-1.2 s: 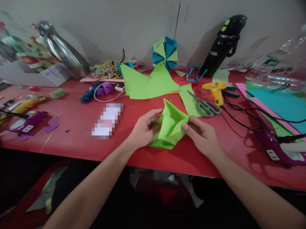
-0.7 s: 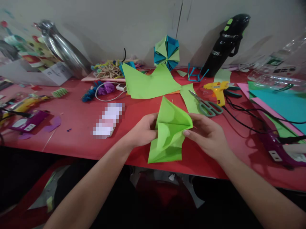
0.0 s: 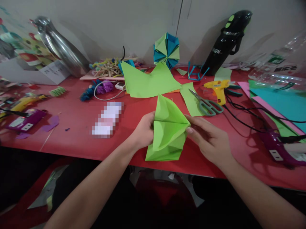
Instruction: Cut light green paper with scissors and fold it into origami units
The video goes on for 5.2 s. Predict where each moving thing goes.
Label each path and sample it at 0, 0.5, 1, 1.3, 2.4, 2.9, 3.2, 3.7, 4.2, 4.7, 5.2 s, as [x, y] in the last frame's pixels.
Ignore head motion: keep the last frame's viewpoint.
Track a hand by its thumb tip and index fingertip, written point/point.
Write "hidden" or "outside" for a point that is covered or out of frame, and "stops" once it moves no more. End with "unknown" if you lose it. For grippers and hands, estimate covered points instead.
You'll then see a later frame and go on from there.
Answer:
folded light green origami paper: [168, 130] [168, 126] [167, 129] [167, 131] [173, 135] [179, 142] [182, 150] [182, 149] [184, 149] [189, 151] [190, 152]
right hand: [188, 131]/[184, 116] [185, 131]/[183, 123] [182, 132]/[180, 126] [178, 136]/[180, 132] [188, 124]/[186, 124] [185, 127]/[186, 121] [179, 132]/[178, 119] [185, 126]/[184, 126] [185, 127]/[185, 128] [194, 135]/[193, 133] [196, 134]/[191, 135]

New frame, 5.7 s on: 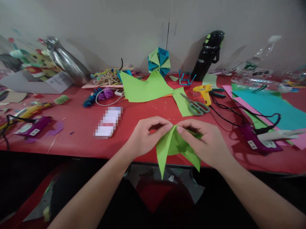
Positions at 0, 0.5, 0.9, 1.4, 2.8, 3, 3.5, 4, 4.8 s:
folded light green origami paper: [175, 144] [181, 150] [179, 150] [176, 144] [174, 136] [175, 135] [175, 137] [168, 115] [176, 117]
left hand: [173, 128]/[174, 129] [176, 130]/[177, 131] [175, 130]/[178, 131] [173, 130]/[177, 127] [174, 136]/[183, 131] [175, 136]/[183, 133] [172, 129]/[176, 131] [147, 106]/[143, 106] [175, 132]/[174, 122]
right hand: [178, 129]/[175, 131] [179, 130]/[179, 130] [179, 132]/[178, 131] [181, 132]/[180, 134] [184, 137]/[178, 136] [184, 137]/[177, 137] [183, 134]/[175, 134] [208, 105]/[191, 109] [183, 125]/[182, 117]

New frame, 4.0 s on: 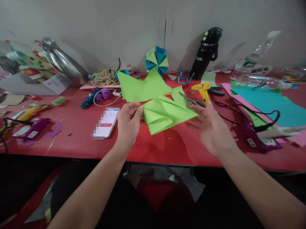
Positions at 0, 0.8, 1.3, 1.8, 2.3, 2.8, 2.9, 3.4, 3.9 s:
folded light green origami paper: [166, 114] [174, 117] [174, 127] [173, 126] [173, 128] [174, 129] [174, 129] [173, 133] [173, 137]
left hand: [144, 106]/[141, 106] [173, 132]/[172, 121] [173, 160]/[177, 115] [164, 127]/[174, 127] [165, 131]/[172, 133] [164, 132]/[171, 132] [163, 132]/[172, 131] [173, 132]/[177, 127] [172, 132]/[178, 128]
right hand: [205, 104]/[189, 108] [181, 124]/[179, 116] [187, 125]/[181, 124] [182, 131]/[176, 129] [182, 131]/[178, 132] [183, 130]/[178, 132] [183, 130]/[178, 134] [180, 130]/[177, 128] [180, 130]/[178, 127]

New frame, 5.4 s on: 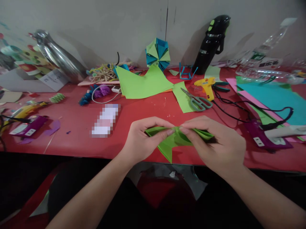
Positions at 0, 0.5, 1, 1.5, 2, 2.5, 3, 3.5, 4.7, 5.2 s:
folded light green origami paper: [175, 137] [172, 137] [170, 138] [170, 139] [170, 140] [169, 132] [166, 129] [170, 134] [170, 122] [168, 118]
left hand: [174, 133]/[174, 129] [173, 139]/[176, 138] [174, 138]/[174, 139] [173, 137]/[174, 138] [173, 138]/[179, 137] [165, 129]/[169, 130] [160, 123]/[162, 125] [163, 124]/[163, 126] [160, 116]/[156, 116] [158, 114]/[154, 116]
right hand: [186, 130]/[183, 130] [188, 141]/[180, 144] [190, 145]/[178, 151] [189, 143]/[177, 150] [186, 138]/[175, 143] [180, 134]/[183, 123] [185, 128]/[187, 130] [190, 120]/[185, 126] [178, 120]/[178, 119] [186, 112]/[186, 110]

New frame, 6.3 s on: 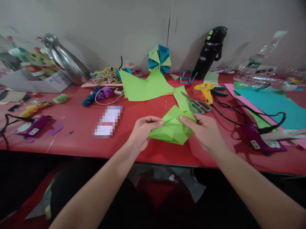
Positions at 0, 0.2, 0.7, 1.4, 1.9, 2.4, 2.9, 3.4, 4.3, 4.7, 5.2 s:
folded light green origami paper: [174, 127] [174, 126] [174, 128] [174, 128] [175, 128] [174, 128] [171, 126] [170, 134] [172, 136] [171, 137] [175, 144]
left hand: [166, 121]/[162, 122] [166, 121]/[162, 122] [165, 122]/[163, 123] [163, 122]/[163, 122] [165, 123]/[164, 122] [166, 121]/[163, 123] [165, 125]/[166, 127] [167, 135]/[177, 133] [163, 133]/[177, 136] [169, 132]/[175, 134] [174, 133]/[173, 132]
right hand: [182, 118]/[180, 121] [183, 117]/[182, 122] [183, 117]/[181, 119] [183, 117]/[181, 119] [182, 116]/[182, 121] [183, 116]/[182, 121] [182, 127]/[181, 113] [177, 133]/[172, 134] [181, 137]/[174, 141] [181, 136]/[176, 137] [175, 133]/[175, 133]

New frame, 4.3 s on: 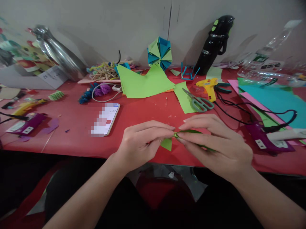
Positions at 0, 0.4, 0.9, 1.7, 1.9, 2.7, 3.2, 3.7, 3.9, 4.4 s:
folded light green origami paper: [174, 137] [172, 137] [176, 145] [173, 159] [174, 158] [174, 132] [175, 138] [178, 136] [179, 135] [181, 133]
left hand: [164, 134]/[179, 136] [170, 132]/[176, 134] [175, 133]/[174, 132] [169, 144]/[170, 147] [168, 147]/[170, 147] [166, 139]/[171, 141] [162, 133]/[168, 136] [169, 131]/[165, 131] stops
right hand: [183, 137]/[175, 142] [183, 137]/[177, 138] [176, 133]/[177, 133] [171, 147]/[173, 148] [171, 149]/[172, 149] [180, 138]/[177, 143] [177, 135]/[175, 119] [182, 126]/[184, 119] [185, 119]/[185, 117] [188, 112]/[189, 111]

